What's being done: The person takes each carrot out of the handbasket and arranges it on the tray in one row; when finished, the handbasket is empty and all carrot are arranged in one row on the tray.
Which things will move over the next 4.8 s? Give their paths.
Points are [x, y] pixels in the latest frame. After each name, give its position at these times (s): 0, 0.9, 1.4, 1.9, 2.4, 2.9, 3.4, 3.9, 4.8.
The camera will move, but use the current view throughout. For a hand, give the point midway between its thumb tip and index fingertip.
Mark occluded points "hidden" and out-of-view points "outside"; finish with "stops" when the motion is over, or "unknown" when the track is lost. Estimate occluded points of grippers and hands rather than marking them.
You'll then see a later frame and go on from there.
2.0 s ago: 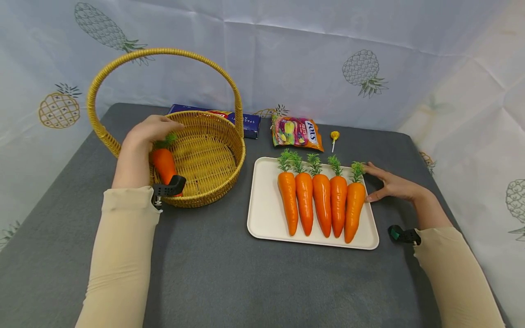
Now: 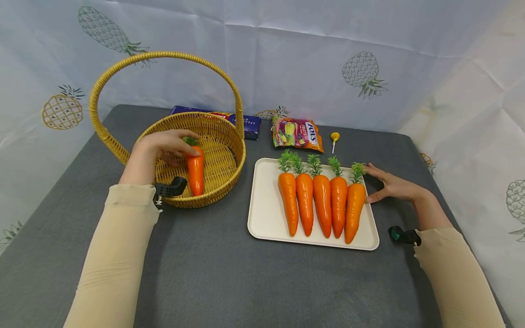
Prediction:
orange carrot with green top: [195, 169] [194, 169] [195, 168] [207, 145] [226, 145] [248, 159] [261, 167] [272, 183] [272, 197]
left hand: [196, 144] [201, 153] [201, 152] [206, 122] [221, 117] [247, 131] [264, 141] [279, 159] [279, 178]

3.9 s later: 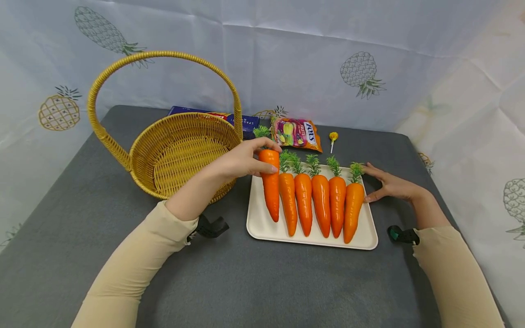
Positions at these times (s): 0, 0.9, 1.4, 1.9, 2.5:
orange carrot with green top: [271, 183] [271, 197] [269, 202] [270, 202] hidden
left hand: [278, 160] [278, 178] [276, 183] [277, 182] unknown

